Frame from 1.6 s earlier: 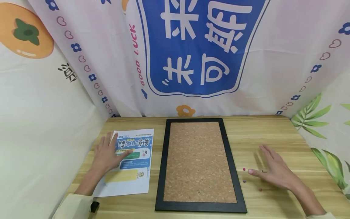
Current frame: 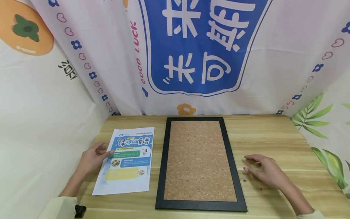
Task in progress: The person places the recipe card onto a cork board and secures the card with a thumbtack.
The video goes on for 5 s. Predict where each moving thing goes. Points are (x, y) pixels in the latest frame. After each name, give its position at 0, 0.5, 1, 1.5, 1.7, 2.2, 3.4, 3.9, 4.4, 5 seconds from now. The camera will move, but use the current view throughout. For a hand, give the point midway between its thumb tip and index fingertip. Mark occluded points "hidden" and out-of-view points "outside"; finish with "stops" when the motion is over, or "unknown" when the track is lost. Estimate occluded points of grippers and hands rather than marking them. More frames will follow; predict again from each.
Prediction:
printed recipe card: (126, 160) (127, 160) (127, 160) (130, 159) (132, 157) (128, 151) (157, 150) (175, 153) (189, 156) (199, 160)
pink thumbtack: (244, 168) (244, 168) (244, 168) (245, 167) (245, 167) (245, 167) (244, 165) (241, 162) (236, 161) (233, 160)
left hand: (104, 147) (104, 151) (104, 153) (106, 150) (107, 147) (102, 142) (130, 138) (149, 141) (163, 144) (174, 148)
right hand: (238, 163) (237, 165) (236, 167) (237, 167) (238, 167) (238, 166) (237, 164) (234, 162) (230, 160) (226, 159)

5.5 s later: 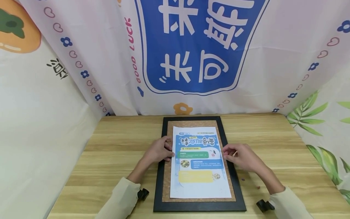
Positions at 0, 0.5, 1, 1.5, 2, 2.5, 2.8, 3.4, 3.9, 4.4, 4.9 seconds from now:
pink thumbtack: (224, 155) (210, 147) (201, 140) (195, 137) (192, 135) (187, 131) (185, 130) (182, 129) (181, 128) stops
right hand: (218, 154) (204, 147) (195, 140) (190, 137) (186, 135) (181, 131) (180, 129) (177, 128) stops

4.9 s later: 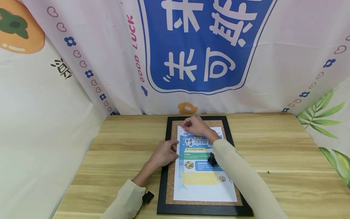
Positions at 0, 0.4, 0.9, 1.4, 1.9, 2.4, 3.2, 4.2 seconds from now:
right hand: (178, 128) (178, 127) (178, 127) (178, 127) (178, 126) (180, 127) (190, 136) (209, 149)

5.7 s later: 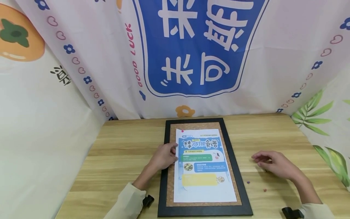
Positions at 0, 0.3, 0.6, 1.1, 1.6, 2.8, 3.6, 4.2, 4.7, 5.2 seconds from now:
black thumbtack: (266, 171) (266, 171) (266, 171) (267, 171) (265, 171) (236, 149) (221, 136) (217, 131) (215, 130) (214, 130)
right hand: (249, 161) (256, 166) (258, 170) (259, 172) (257, 172) (231, 148) (216, 137) (211, 130) (209, 130) (208, 129)

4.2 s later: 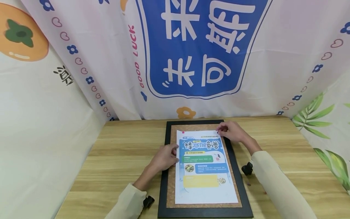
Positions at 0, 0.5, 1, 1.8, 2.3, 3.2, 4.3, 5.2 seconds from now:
right hand: (212, 132) (210, 131) (209, 131) (208, 129) (209, 128) (215, 132) (233, 158) (238, 173)

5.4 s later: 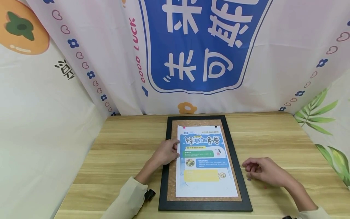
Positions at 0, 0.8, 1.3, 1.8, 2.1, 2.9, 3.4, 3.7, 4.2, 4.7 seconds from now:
purple thumbtack: (249, 179) (249, 180) (247, 179) (247, 181) (246, 179) (237, 174) (222, 176) (216, 178) (209, 179) (200, 182)
right hand: (239, 171) (242, 181) (240, 180) (241, 182) (240, 180) (231, 173) (218, 174) (211, 178) (204, 179) (195, 182)

